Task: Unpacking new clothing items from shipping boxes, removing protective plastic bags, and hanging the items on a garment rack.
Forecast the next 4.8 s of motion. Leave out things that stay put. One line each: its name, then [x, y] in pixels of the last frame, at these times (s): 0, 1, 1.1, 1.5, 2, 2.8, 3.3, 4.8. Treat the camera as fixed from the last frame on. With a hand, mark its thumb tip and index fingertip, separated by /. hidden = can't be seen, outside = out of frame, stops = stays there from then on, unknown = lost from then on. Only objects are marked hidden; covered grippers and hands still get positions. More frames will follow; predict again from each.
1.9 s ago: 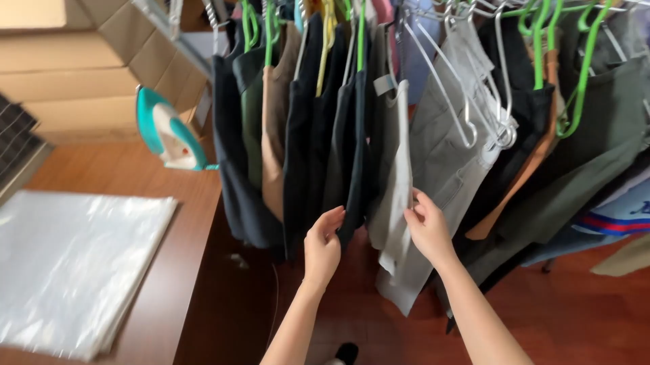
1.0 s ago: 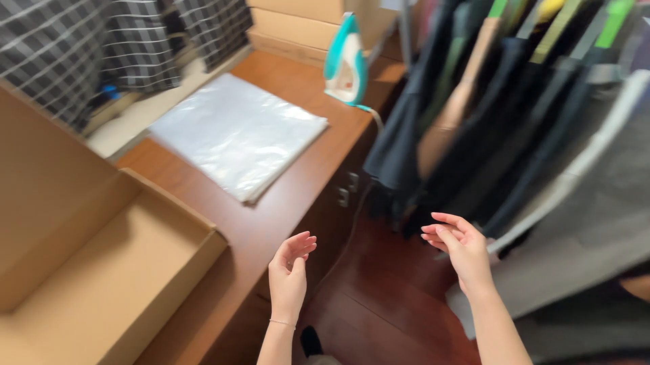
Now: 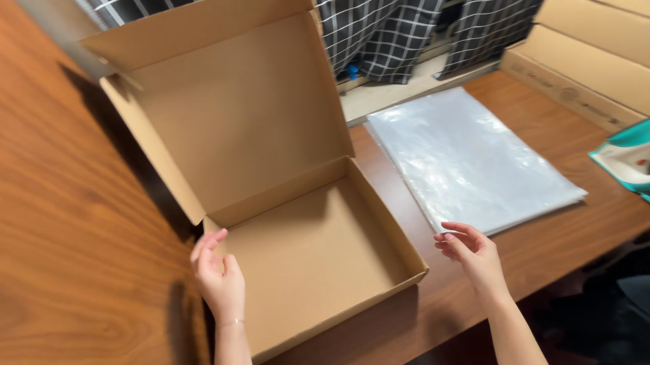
brown cardboard mailer box: [284, 203] [295, 209] [298, 211] [325, 221] [330, 226] [332, 232] [343, 214] [330, 213]
left hand: [225, 263]/[226, 235] [186, 170]/[172, 161] [184, 178]/[182, 169] [175, 237]/[211, 216] [200, 314]/[227, 284] [241, 328]/[246, 320] [180, 301]/[192, 265] [128, 270]/[160, 243]
right hand: [448, 236]/[441, 226] [397, 224]/[396, 211] [399, 221]/[398, 207] [413, 210]/[411, 201] [447, 213]/[432, 219] [438, 252]/[436, 248] [468, 183]/[457, 161] [475, 116]/[440, 125]

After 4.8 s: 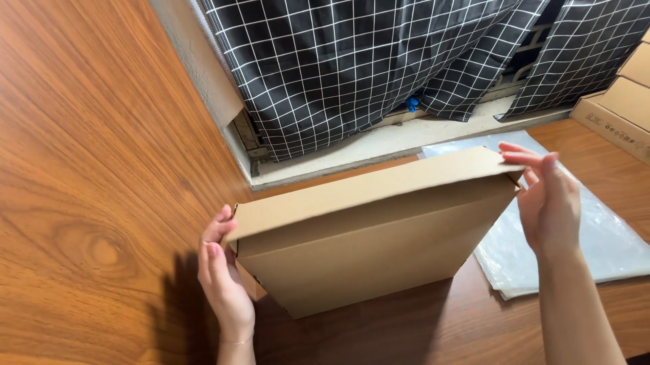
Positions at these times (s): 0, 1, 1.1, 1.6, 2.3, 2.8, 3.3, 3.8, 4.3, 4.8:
brown cardboard mailer box: [376, 233] [380, 251] [372, 245] [366, 252] [369, 256] [389, 304] [417, 364] outside outside outside
left hand: [211, 246]/[236, 229] [256, 305]/[246, 251] [258, 303]/[256, 260] [282, 306]/[275, 283] [289, 329]/[281, 305] outside outside outside outside unknown
right hand: [545, 157]/[505, 162] [514, 252]/[498, 209] [498, 252]/[481, 217] [458, 274]/[451, 254] [475, 291]/[468, 272] [541, 362]/[515, 333] outside outside outside outside

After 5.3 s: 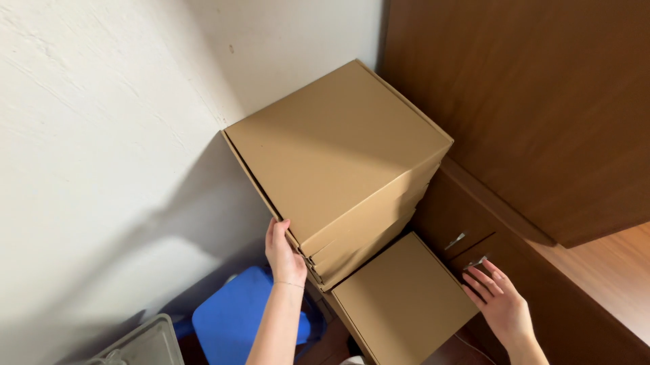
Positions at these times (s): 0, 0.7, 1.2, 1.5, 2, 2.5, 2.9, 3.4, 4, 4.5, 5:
brown cardboard mailer box: [333, 157] [324, 134] stops
brown cardboard mailer box: [403, 302] [403, 302] [403, 302] [403, 302] [403, 302] [400, 288] [407, 301] [424, 327] outside outside outside
left hand: [287, 222]/[275, 216] [271, 252]/[273, 244] [336, 327]/[345, 319] [384, 353]/[387, 351] outside [385, 357]/outside outside outside outside outside outside
right hand: [496, 275]/[484, 260] [481, 283]/[468, 276] [479, 300]/[471, 293] [496, 322]/[489, 316] [469, 305]/[480, 306] [458, 289]/[471, 296] [472, 299]/[472, 300] [491, 313]/[495, 312] outside outside outside

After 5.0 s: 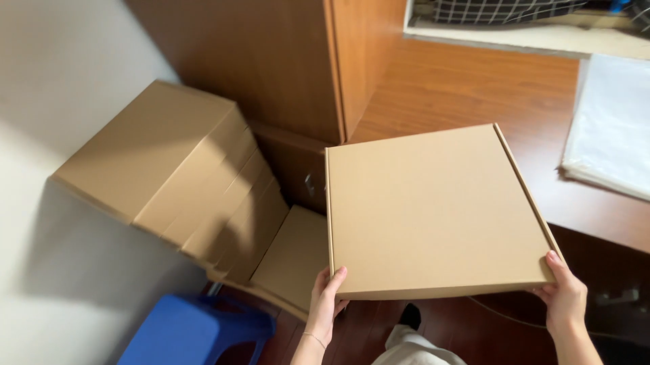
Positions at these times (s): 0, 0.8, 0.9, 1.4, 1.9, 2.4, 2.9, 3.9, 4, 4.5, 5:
brown cardboard mailer box: [432, 213] [467, 137] [464, 131] [459, 102] [460, 86] [462, 85] [463, 86] [465, 46] [466, 44] [463, 58] [457, 72]
left hand: [342, 270]/[341, 266] [388, 152]/[378, 152] [387, 144]/[377, 146] [385, 119]/[374, 122] [389, 96]/[379, 99] [391, 89]/[382, 99] [396, 81]/[378, 107] outside outside [409, 9]/[410, 10] [411, 95]/[409, 92]
right hand: [549, 256]/[540, 257] [558, 180]/[548, 191] [556, 170]/[542, 183] [546, 133]/[538, 154] [538, 111]/[525, 120] [538, 110]/[526, 114] [543, 120]/[537, 125] [531, 136]/[531, 127] [531, 135]/[531, 126] [527, 139]/[532, 129] [517, 81]/[535, 69]

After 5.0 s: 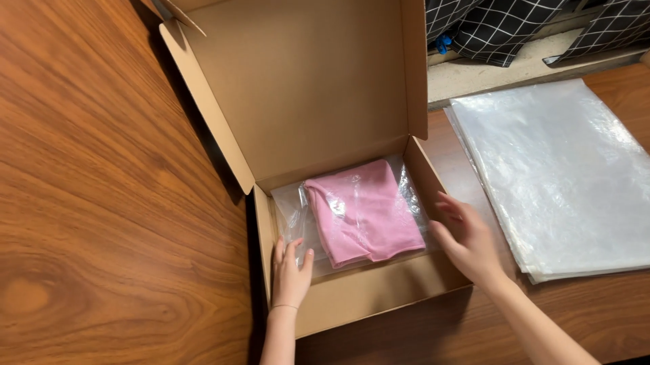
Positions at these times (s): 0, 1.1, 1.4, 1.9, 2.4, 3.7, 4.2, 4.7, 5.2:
clear plastic zip bag: [353, 217] [352, 212] [399, 199] [556, 155] [606, 85] [559, 113] [556, 123] [592, 138] [599, 164]
folded pink garment: [365, 214] [346, 215] [392, 206] [561, 155] [600, 87] [555, 111] [552, 120] [546, 120] [546, 120]
left hand: [311, 253]/[304, 243] [295, 239]/[285, 237] [303, 209]/[285, 210] [468, 144]/[466, 144] [521, 81]/[521, 87] [487, 124]/[475, 122] [486, 135]/[479, 133] [519, 186]/[518, 183] [542, 240]/[537, 240]
right hand: [436, 224]/[444, 196] [385, 206]/[381, 214] [473, 190]/[441, 183] outside outside [636, 106]/[643, 72] [630, 113]/[625, 106] outside [623, 249]/[595, 235]

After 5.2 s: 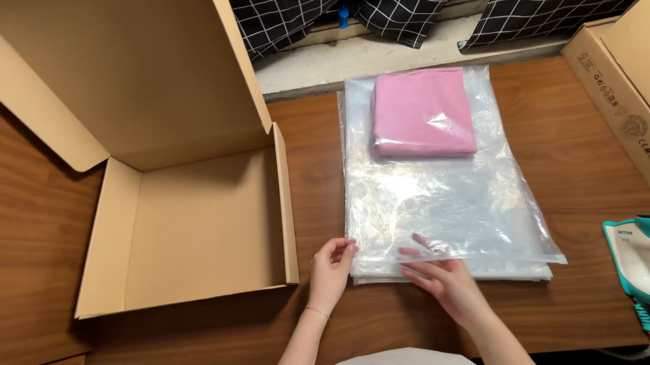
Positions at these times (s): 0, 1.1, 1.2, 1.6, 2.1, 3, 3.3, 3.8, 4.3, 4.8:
folded pink garment: [422, 114] [422, 114] [422, 114] [422, 114] [422, 114] [422, 114] [422, 114] [422, 114] [422, 113] [425, 142]
left hand: [354, 246]/[357, 244] [354, 247]/[353, 267] [350, 244]/[350, 265] [345, 240]/[350, 258] [344, 237]/[345, 259] [420, 274]/[411, 248] [431, 262]/[430, 252] [444, 246]/[443, 247] [450, 251]/[450, 254] [446, 245]/[444, 248]
right hand: [415, 264]/[410, 245] [369, 250]/[375, 269] [383, 245]/[394, 266] [467, 241]/[472, 261] [523, 246]/[535, 266] [538, 253]/[550, 274] [539, 253]/[552, 275] [461, 249]/[455, 235] [434, 143]/[431, 159] [430, 170]/[431, 177]

